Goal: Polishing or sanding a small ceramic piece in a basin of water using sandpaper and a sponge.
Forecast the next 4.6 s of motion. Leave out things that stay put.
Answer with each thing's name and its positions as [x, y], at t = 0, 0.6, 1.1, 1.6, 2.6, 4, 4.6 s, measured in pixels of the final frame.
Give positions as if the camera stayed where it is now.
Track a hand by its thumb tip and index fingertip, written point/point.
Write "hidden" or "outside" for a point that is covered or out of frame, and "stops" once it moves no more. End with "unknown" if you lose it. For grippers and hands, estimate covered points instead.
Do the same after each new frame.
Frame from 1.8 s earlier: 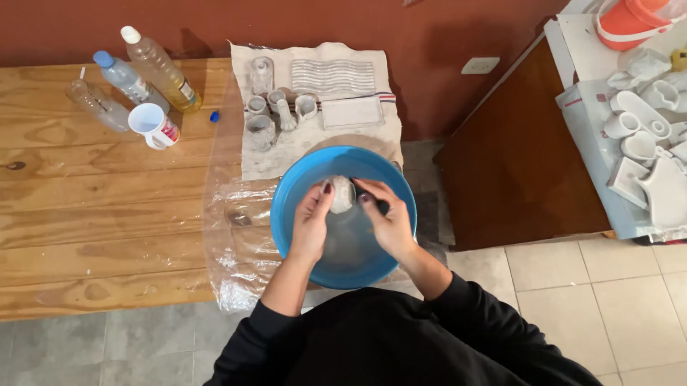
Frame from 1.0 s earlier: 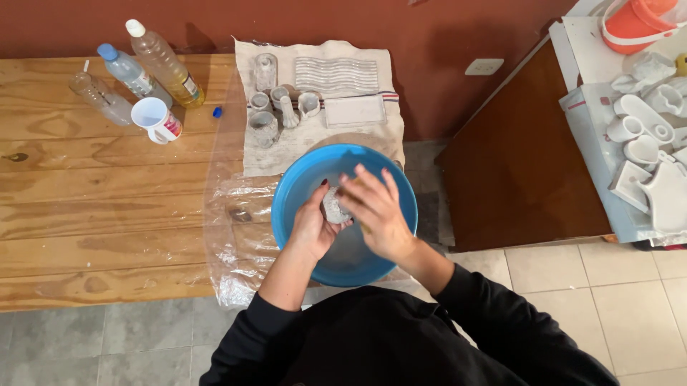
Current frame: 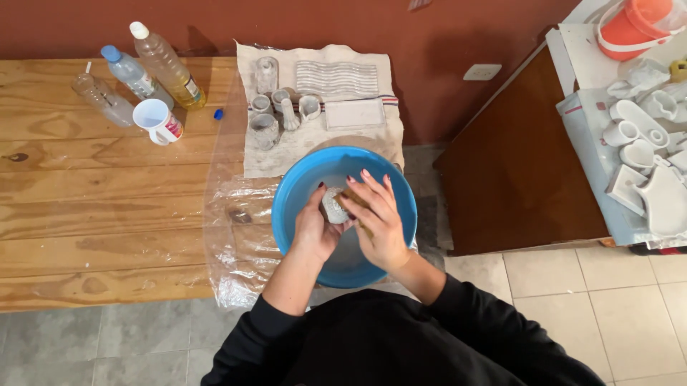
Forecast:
black and yellow sandpaper: [353, 208] [357, 214] [358, 216] [368, 218] [366, 224] [372, 229] [375, 199]
right hand: [355, 218]/[342, 200] [356, 227]/[340, 208] [357, 229]/[343, 214] [373, 236]/[356, 221] [360, 221]/[351, 201] [363, 222]/[351, 204] [366, 215]/[354, 201]

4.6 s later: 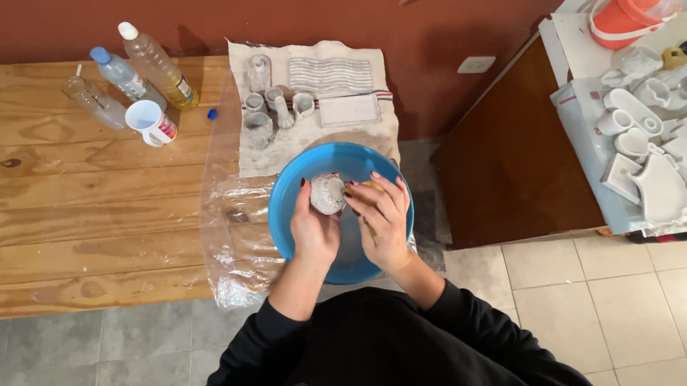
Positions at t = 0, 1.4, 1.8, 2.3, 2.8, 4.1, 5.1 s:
small textured ceramic pot: [327, 194] [336, 194] [338, 191] [339, 194] [340, 194] [337, 195] [341, 200]
black and yellow sandpaper: [368, 196] [388, 183] [394, 207] [391, 206] [391, 204] hidden [364, 192]
left hand: [302, 182]/[321, 175] [309, 180]/[342, 174] [322, 184]/[334, 171] [327, 186]/[340, 175] [328, 185]/[337, 177] [325, 185]/[336, 179] [328, 185]/[338, 185]
right hand: [360, 212]/[348, 199] [389, 193]/[384, 185] [358, 215]/[360, 204] [358, 211]/[357, 206] [356, 209]/[358, 204] [358, 207]/[353, 207] [362, 205]/[357, 199]

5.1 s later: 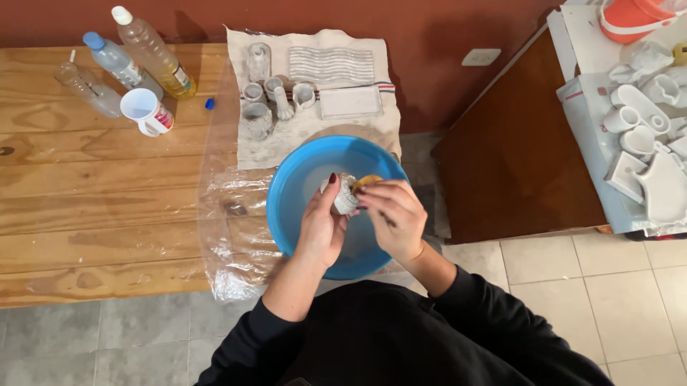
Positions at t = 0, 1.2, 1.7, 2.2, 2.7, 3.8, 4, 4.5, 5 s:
small textured ceramic pot: [343, 194] [334, 182] [333, 182] [347, 186] [347, 197] [342, 203] [340, 200] [333, 201] [328, 206]
black and yellow sandpaper: [368, 187] [362, 212] [365, 211] [380, 195] [372, 181] [358, 187] [362, 191] [352, 190] [342, 189]
left hand: [331, 178]/[341, 179] [344, 180]/[323, 168] [345, 180]/[323, 166] [319, 169]/[350, 171] [329, 173]/[351, 178] [326, 181]/[344, 186] [325, 180]/[344, 187] [318, 178]/[341, 187] [317, 180]/[339, 191]
right hand: [365, 200]/[361, 194] [367, 207]/[369, 175] [368, 208]/[366, 181] [378, 192]/[371, 176] [366, 205]/[353, 188] [362, 212]/[345, 196] [364, 215]/[347, 202] [356, 207]/[342, 194] [345, 216]/[329, 202]

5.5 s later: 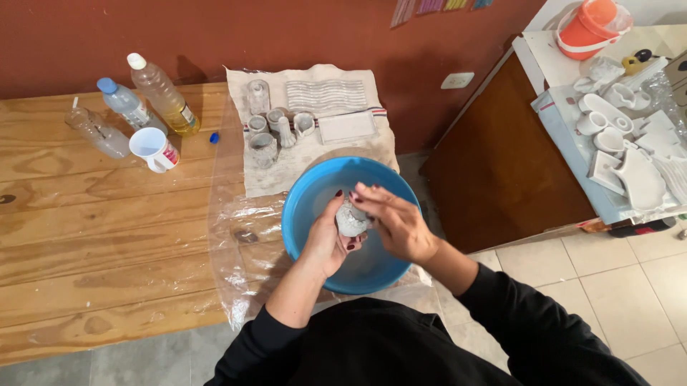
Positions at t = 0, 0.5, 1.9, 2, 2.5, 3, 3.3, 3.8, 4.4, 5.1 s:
small textured ceramic pot: [352, 217] [349, 208] [343, 194] [346, 198] [337, 206] [337, 206] [338, 203] [361, 188] [328, 176] [294, 164]
black and yellow sandpaper: [368, 195] [371, 191] [385, 223] [373, 226] [360, 223] [353, 228] [351, 224] [385, 223] [386, 224] [402, 228]
left hand: [339, 195]/[361, 204] [333, 191]/[349, 192] [352, 197]/[337, 190] [345, 184]/[340, 192] [332, 189]/[338, 206] [331, 190]/[343, 202] [334, 187]/[343, 199] [366, 195]/[359, 181] [359, 191]/[367, 181] [295, 179]/[291, 153]
right hand: [372, 217]/[361, 200] [374, 212]/[362, 193] [393, 208]/[387, 204] [383, 205]/[374, 208] [369, 201]/[367, 206] [355, 211]/[347, 193] [353, 205]/[347, 187] [397, 198]/[395, 205] [400, 200]/[396, 210] [420, 213]/[410, 212]

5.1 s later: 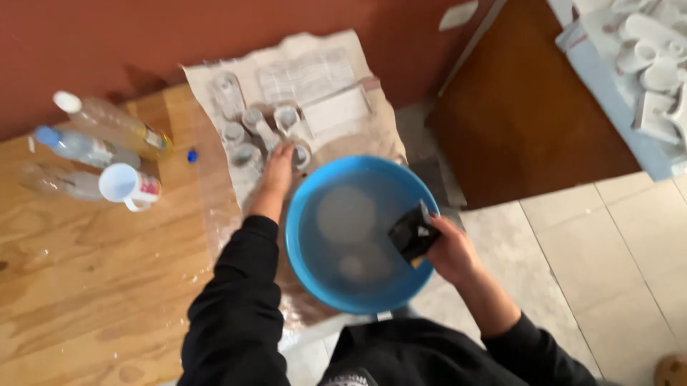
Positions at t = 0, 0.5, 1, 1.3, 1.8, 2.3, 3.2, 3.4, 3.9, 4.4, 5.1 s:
small textured ceramic pot: [298, 155] [318, 140] stops
black and yellow sandpaper: [413, 235] [399, 203] [402, 212] [396, 218] [401, 204] [352, 211] [360, 209] [366, 212] [393, 202] [391, 209] [370, 211]
small round ceramic lid: [351, 266] [355, 245] [358, 227] [362, 217] [362, 225] [360, 229] [357, 235] [360, 232] [367, 244] [365, 238] [366, 231]
left hand: [301, 171]/[294, 143] [349, 246]/[342, 227] [358, 234]/[347, 212] [361, 224]/[352, 201] [344, 214]/[363, 202] [359, 226]/[356, 210] [360, 222]/[356, 211] [359, 225]/[354, 212] [355, 229]/[357, 215] [363, 220]/[355, 213] [369, 220]/[360, 206]
right hand: [435, 218]/[423, 216] [409, 198]/[409, 192] [412, 205]/[409, 198] [402, 212]/[401, 205] [405, 203]/[402, 190] [373, 232]/[353, 216] [377, 219]/[363, 199] [380, 217]/[369, 201] [409, 198]/[397, 194] [404, 203]/[392, 201] [380, 216]/[373, 202]

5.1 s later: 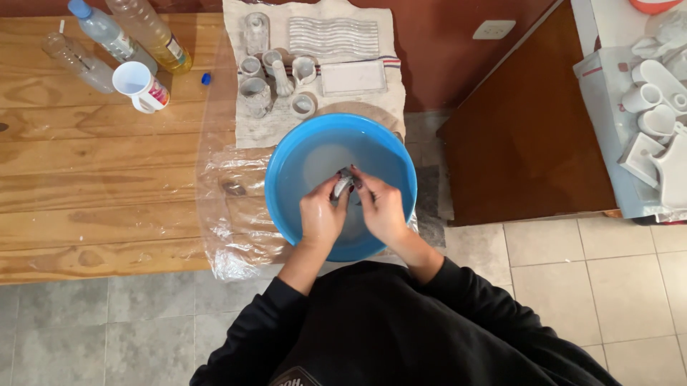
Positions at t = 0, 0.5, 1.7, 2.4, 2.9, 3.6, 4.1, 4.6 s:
right hand: [359, 184]/[353, 170] [358, 194]/[351, 170] [362, 199]/[355, 169] [361, 203]/[356, 175] [359, 202]/[360, 171] [366, 197]/[357, 169] [364, 201]/[356, 174] [361, 202]/[353, 175]

